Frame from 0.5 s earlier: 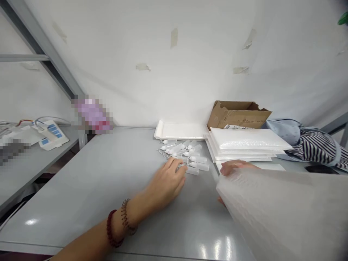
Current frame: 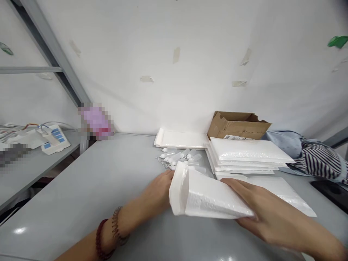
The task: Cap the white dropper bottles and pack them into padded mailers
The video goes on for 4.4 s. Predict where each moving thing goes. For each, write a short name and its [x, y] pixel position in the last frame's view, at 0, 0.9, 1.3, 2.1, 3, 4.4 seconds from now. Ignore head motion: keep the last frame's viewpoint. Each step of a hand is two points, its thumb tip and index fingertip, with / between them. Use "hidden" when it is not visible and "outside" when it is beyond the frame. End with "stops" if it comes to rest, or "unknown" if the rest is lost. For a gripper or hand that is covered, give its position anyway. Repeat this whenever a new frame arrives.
white padded mailer: [213, 197] [211, 199] [206, 204] [206, 196] [215, 203] [216, 201]
white dropper bottle: [182, 181] [168, 180] hidden hidden hidden hidden
left hand: [181, 191]/[183, 190] [158, 185]/[153, 193] [170, 201]/[161, 209] [169, 189]/[158, 197] [175, 194]/[170, 201] [174, 194]/[160, 195]
right hand: [240, 210]/[220, 188] [236, 208]/[212, 182] [227, 213]/[204, 188] [205, 203]/[199, 179] [182, 240]/[176, 207] [182, 227]/[171, 219]

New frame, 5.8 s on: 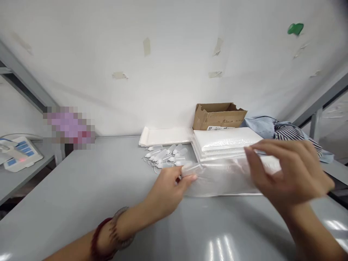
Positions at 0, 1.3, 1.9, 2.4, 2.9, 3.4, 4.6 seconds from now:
white padded mailer: [228, 177] [244, 181] [246, 177] [243, 170] [239, 171] stops
white padded mailer: [166, 136] [166, 136] [166, 136] [166, 136] [166, 136] [170, 134] [168, 173]
left hand: [194, 175]/[192, 189] [213, 181]/[208, 172] [209, 165]/[207, 173] [202, 164]/[201, 160] [185, 148]/[184, 147] [165, 142]/[165, 138] [164, 181]/[169, 176]
right hand: [247, 154]/[249, 151] [250, 160]/[280, 166] [253, 157]/[273, 167] [253, 148]/[263, 157] unknown

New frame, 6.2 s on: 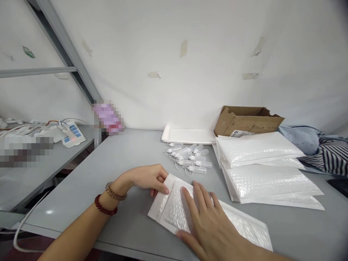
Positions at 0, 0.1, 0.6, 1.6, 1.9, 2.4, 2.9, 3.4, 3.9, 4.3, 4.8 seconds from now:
white padded mailer: [207, 220] [211, 224] [216, 207] [202, 206] [202, 207] [203, 205] [203, 205] [204, 209] stops
white dropper bottle: [183, 152] [183, 152] [183, 152] [183, 152] [183, 152] [168, 174] hidden hidden hidden hidden hidden
white dropper bottle: [174, 149] [174, 149] [174, 149] [174, 149] [174, 149] [174, 149] [174, 149] [174, 149] [174, 149] [173, 150] [162, 146]
left hand: [171, 194]/[167, 195] [173, 197]/[171, 199] [181, 178]/[180, 181] [174, 156]/[171, 161] [178, 157]/[174, 161] [164, 174]/[160, 178] [177, 191]/[175, 197] [173, 169]/[176, 172] [166, 152]/[166, 154] [165, 155]/[164, 156] [152, 152]/[152, 154]
right hand: [180, 232]/[184, 190] [170, 240]/[180, 186] [182, 210]/[181, 172] [190, 205]/[186, 184] [189, 204]/[185, 182] [193, 205]/[184, 180] [192, 206]/[183, 177] [191, 213]/[183, 175] [189, 213]/[183, 175] stops

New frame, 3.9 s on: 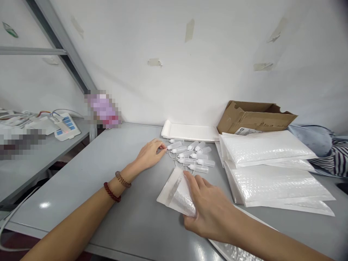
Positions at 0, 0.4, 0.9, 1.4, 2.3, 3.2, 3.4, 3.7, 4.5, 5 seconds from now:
white padded mailer: [207, 215] [205, 214] [206, 213] [205, 212] [207, 211] [204, 213] [202, 211] [200, 210] [207, 215] [205, 209]
white dropper bottle: [175, 146] [172, 146] [161, 142] hidden hidden hidden hidden hidden hidden hidden
white dropper bottle: [177, 141] [177, 141] [177, 141] [177, 141] [177, 141] [177, 143] [172, 141] [165, 172] hidden hidden
left hand: [165, 148]/[165, 150] [164, 151]/[163, 152] [150, 147]/[149, 150] [168, 184]/[168, 188] [177, 171]/[182, 176] [168, 145]/[170, 145] [162, 143]/[164, 146] [157, 169]/[155, 173] [176, 199]/[177, 207] [182, 198]/[185, 205]

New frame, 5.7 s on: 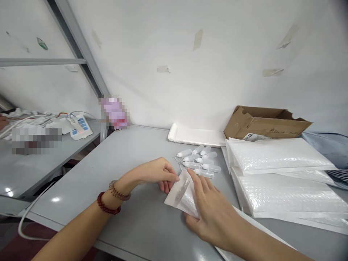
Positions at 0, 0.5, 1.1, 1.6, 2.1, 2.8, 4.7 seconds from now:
white padded mailer: [212, 217] [218, 219] [221, 224] [224, 225] [224, 226] [225, 227] [323, 202]
left hand: [180, 179]/[175, 185] [169, 185]/[168, 185] [181, 187]/[165, 196] [179, 192]/[171, 199] [183, 191]/[168, 191] [187, 178]/[176, 182] [245, 193]/[240, 208]
right hand: [192, 211]/[186, 172] [178, 228]/[182, 198] [171, 257]/[175, 203] [176, 249]/[178, 200] outside/[170, 209] outside/[169, 209] outside/[347, 178]

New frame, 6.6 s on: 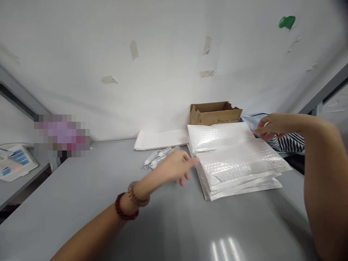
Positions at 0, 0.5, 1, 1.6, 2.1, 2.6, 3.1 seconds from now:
white padded mailer: [162, 139] [163, 138] [166, 139] [148, 132] [142, 211] [180, 223] [186, 217]
left hand: [198, 159]/[191, 168] [140, 140]/[137, 138] [147, 140]/[145, 140] [118, 133]/[121, 138] [113, 176]/[119, 174] [143, 216]/[157, 205] [153, 195]/[152, 193]

